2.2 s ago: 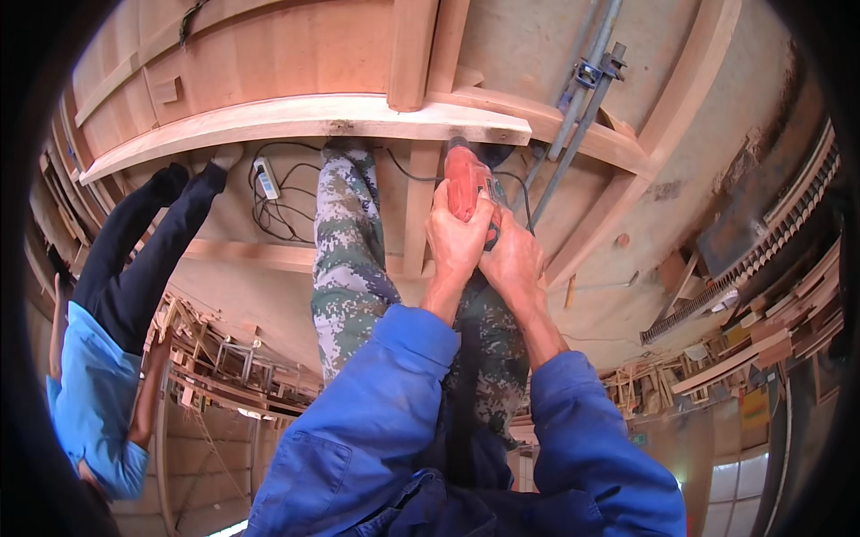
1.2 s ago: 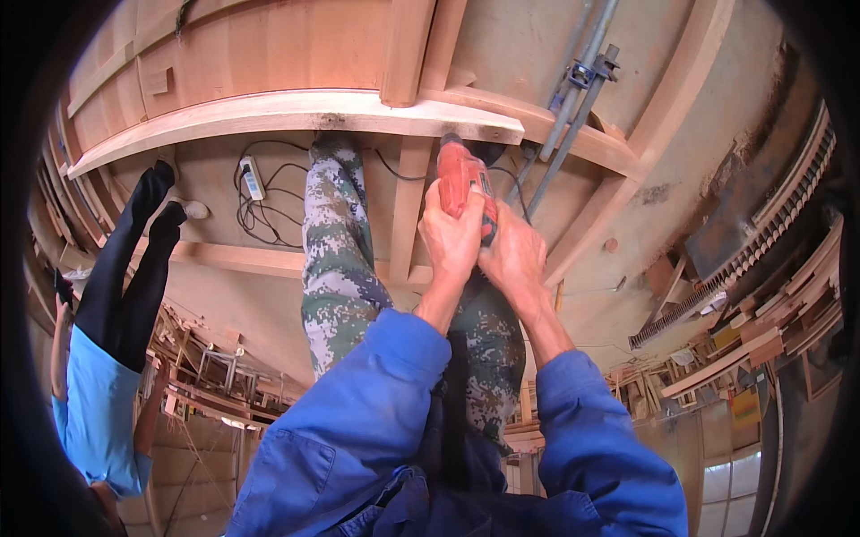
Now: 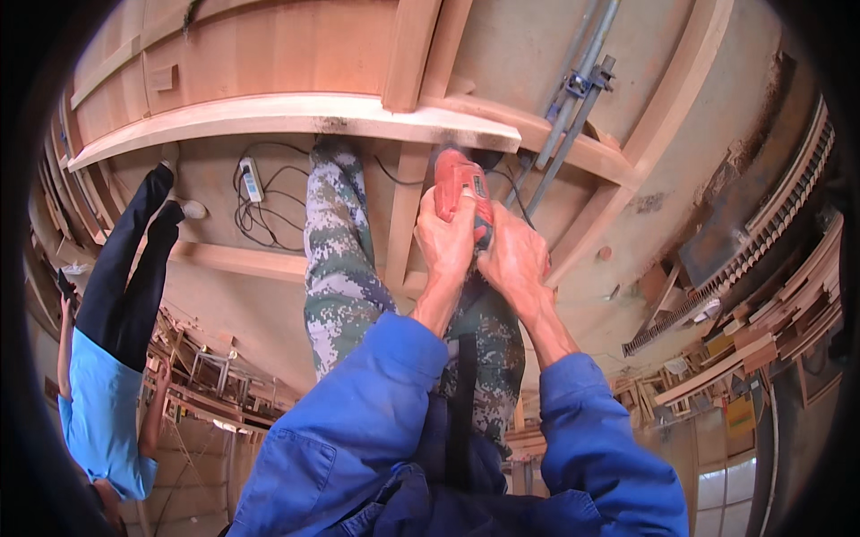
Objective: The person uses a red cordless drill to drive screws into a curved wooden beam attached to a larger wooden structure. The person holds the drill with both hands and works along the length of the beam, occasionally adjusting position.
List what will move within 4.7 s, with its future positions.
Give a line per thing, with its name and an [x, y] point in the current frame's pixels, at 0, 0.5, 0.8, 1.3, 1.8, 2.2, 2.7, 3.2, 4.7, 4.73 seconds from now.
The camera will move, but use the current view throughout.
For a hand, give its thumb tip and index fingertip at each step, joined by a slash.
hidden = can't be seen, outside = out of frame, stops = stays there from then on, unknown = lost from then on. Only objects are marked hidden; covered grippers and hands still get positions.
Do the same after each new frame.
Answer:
red electric drill: [457, 184] [458, 179] [457, 176] [452, 166] [457, 177] [458, 176] [461, 198] [486, 248] [477, 243] [476, 240]
left hand: [465, 193]/[452, 185] [470, 188]/[452, 181] [467, 187]/[445, 179] [457, 176]/[448, 173] [462, 181]/[453, 181] [462, 176]/[454, 178] [464, 201]/[460, 202] [476, 237]/[475, 228] [481, 230]/[476, 224] [480, 228]/[475, 222]
right hand: [487, 244]/[494, 222] [487, 236]/[495, 213] [492, 231]/[496, 209] [485, 218]/[489, 197] [494, 232]/[497, 205] [495, 233]/[497, 208] [504, 258]/[500, 216] [507, 309]/[516, 258] [471, 292]/[495, 262] [471, 291]/[495, 261]

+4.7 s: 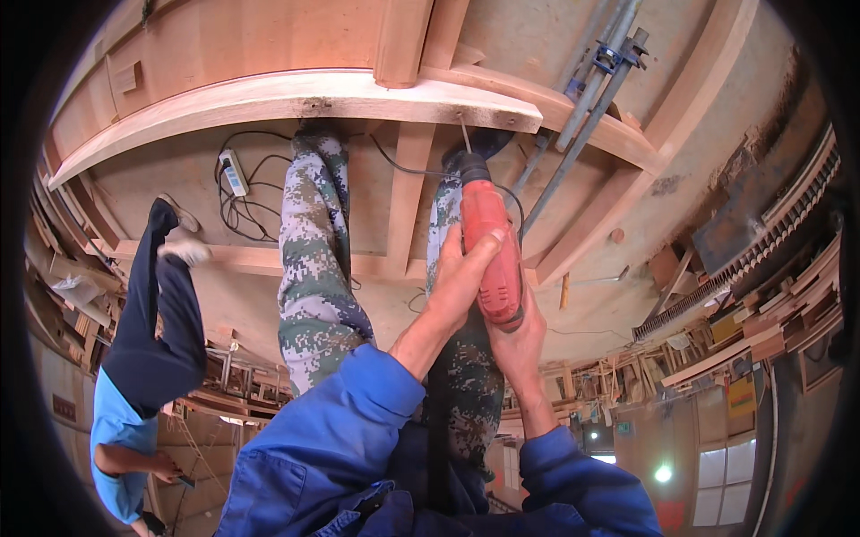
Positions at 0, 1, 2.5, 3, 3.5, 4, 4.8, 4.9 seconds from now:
red electric drill: [490, 244] [482, 192] [496, 201] [494, 194] [489, 208] [484, 190] [488, 207] [489, 201]
left hand: [498, 233]/[489, 221] [469, 153]/[495, 159] [461, 167]/[509, 173] [456, 156]/[503, 161] [457, 163]/[502, 171] [449, 150]/[495, 155] stops
right hand: [484, 304]/[513, 268] [508, 258]/[517, 212] [532, 264]/[533, 203] [527, 257]/[532, 195] [530, 275]/[533, 211] [518, 249]/[522, 194] [530, 265]/[525, 209] [531, 260]/[527, 202]

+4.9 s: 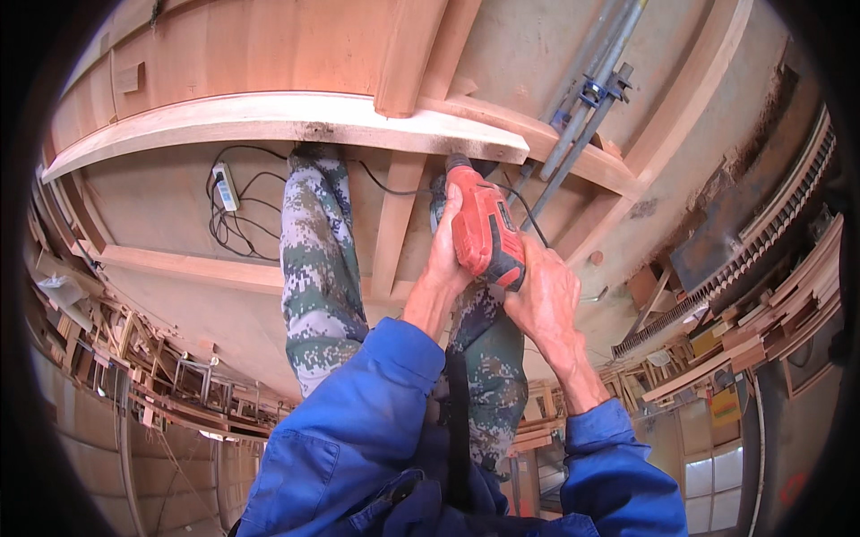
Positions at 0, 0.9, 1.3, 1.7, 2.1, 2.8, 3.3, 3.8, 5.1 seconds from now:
red electric drill: [481, 226] [512, 338] [369, 450] [190, 432] [96, 351] [149, 353] [234, 355] [198, 301] [144, 244]
left hand: [445, 179]/[489, 185] [485, 303]/[516, 289] [318, 459]/[347, 396] [178, 439]/[198, 410] [289, 419]/[297, 413] [253, 429]/[265, 422] [184, 418]/[194, 412] [88, 263]/[112, 255] [135, 196]/[151, 207]
right hand: [519, 280]/[516, 227] [532, 386]/[539, 353] [431, 473]/[407, 454] [251, 495]/[207, 465] [180, 462]/[158, 421] [209, 432]/[211, 397] [260, 413]/[264, 392] [199, 358]/[211, 342] [146, 290]/[154, 265]

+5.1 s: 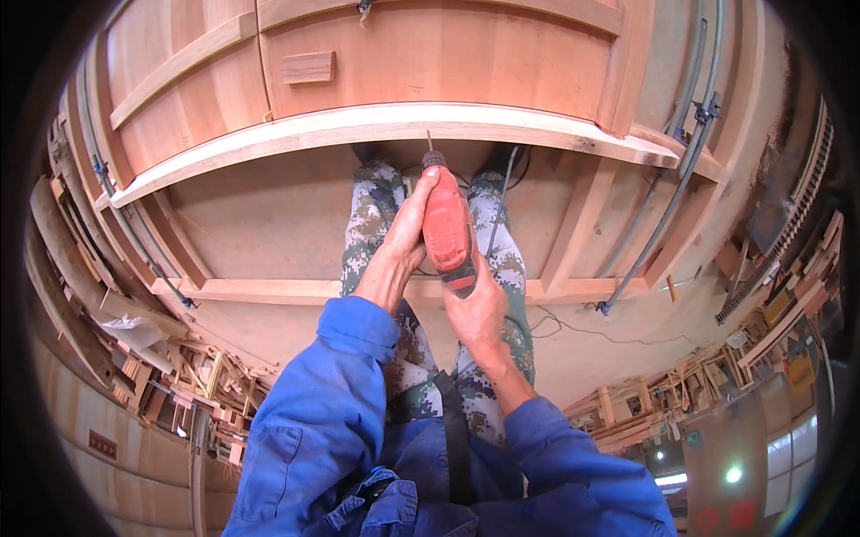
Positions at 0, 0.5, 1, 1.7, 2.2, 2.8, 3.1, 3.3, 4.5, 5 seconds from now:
red electric drill: [447, 226] [415, 231] [426, 218] [343, 223] [342, 214] [333, 207] [379, 202] [416, 202] [527, 187] [506, 186]
left hand: [435, 170]/[453, 186] [400, 175]/[422, 194] [405, 173]/[427, 192] [335, 167]/[357, 184] [310, 194]/[330, 210] [286, 391]/[295, 398] [262, 232]/[262, 221] [249, 201]/[240, 180] [331, 166]/[317, 130] [326, 167]/[315, 130]
right hand: [447, 279]/[468, 248] [406, 284]/[435, 254] [402, 273]/[428, 247] [339, 272]/[363, 242] [341, 269]/[364, 241] [341, 259]/[360, 233] [376, 259]/[400, 220] [419, 262]/[434, 235] [513, 248]/[525, 247] [498, 249]/[514, 241]

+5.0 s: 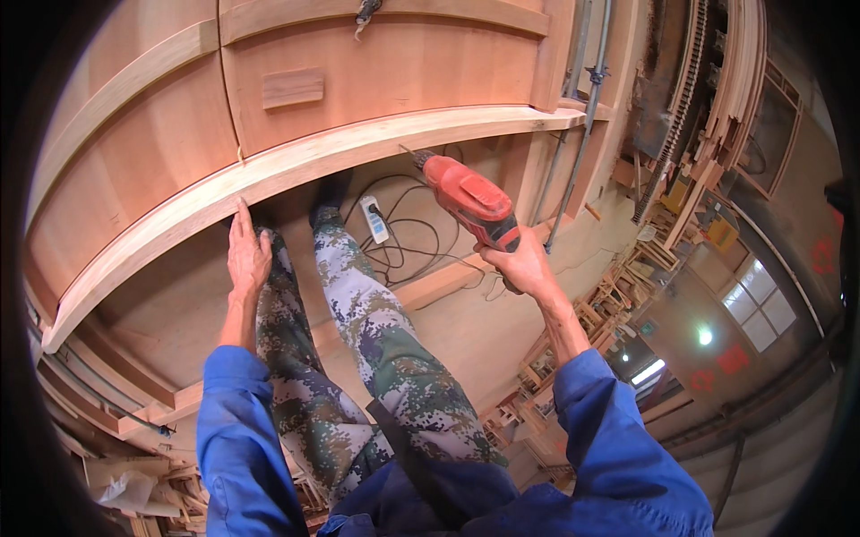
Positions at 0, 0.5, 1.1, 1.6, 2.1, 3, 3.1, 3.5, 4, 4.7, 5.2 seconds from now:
red electric drill: [470, 197] [480, 193] [461, 207] [306, 281] [297, 279] [295, 292] [285, 296] [286, 296] [264, 287] [254, 278] [253, 275]
left hand: [264, 232]/[241, 197] [272, 229]/[246, 192] [261, 238]/[243, 195] [255, 227]/[296, 235] [256, 227]/[281, 234] [257, 235]/[278, 247] [250, 240]/[271, 250] [248, 241]/[275, 250] [296, 311]/[240, 285] [277, 293]/[234, 274] [276, 293]/[234, 274]
right hand: [485, 252]/[491, 241] [494, 248]/[492, 245] [473, 270]/[473, 259] [338, 339]/[336, 297] [324, 341]/[325, 301] [314, 352]/[318, 311] [306, 355]/[310, 309] [298, 354]/[310, 317] [285, 353]/[299, 310] [276, 343]/[292, 301] [275, 346]/[293, 300]

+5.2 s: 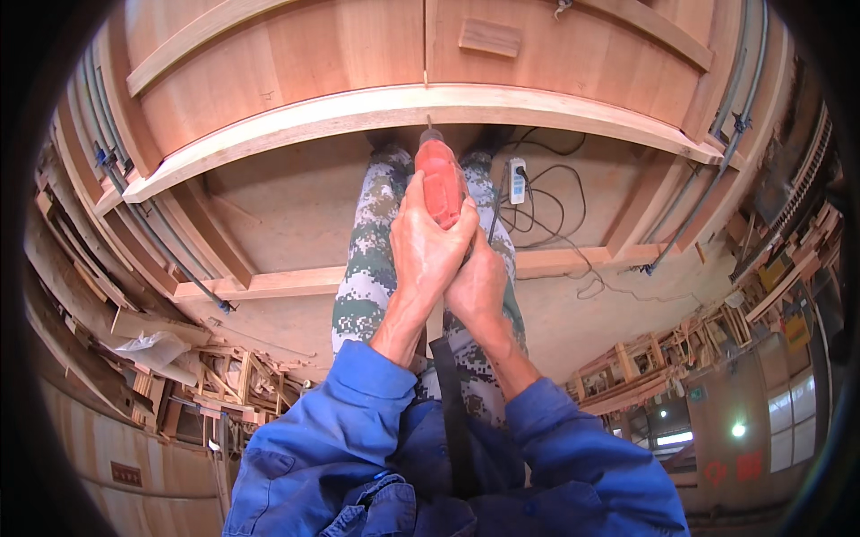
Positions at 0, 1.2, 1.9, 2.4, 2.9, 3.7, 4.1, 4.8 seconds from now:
red electric drill: [439, 181] [439, 181] [438, 178] [436, 184] [431, 171] [436, 172] [434, 169] [433, 164]
left hand: [468, 202]/[420, 174] [466, 199]/[418, 175] [466, 195]/[419, 172] [460, 199]/[426, 171] [451, 183]/[416, 168] [462, 187]/[432, 167] [458, 180]/[419, 163] [458, 177]/[416, 162]
right hand: [432, 252]/[463, 217] [440, 246]/[464, 213] [440, 244]/[462, 212] [441, 242]/[458, 219] [428, 204]/[450, 182] [445, 231]/[458, 207] [443, 231]/[462, 197] [443, 223]/[464, 194]

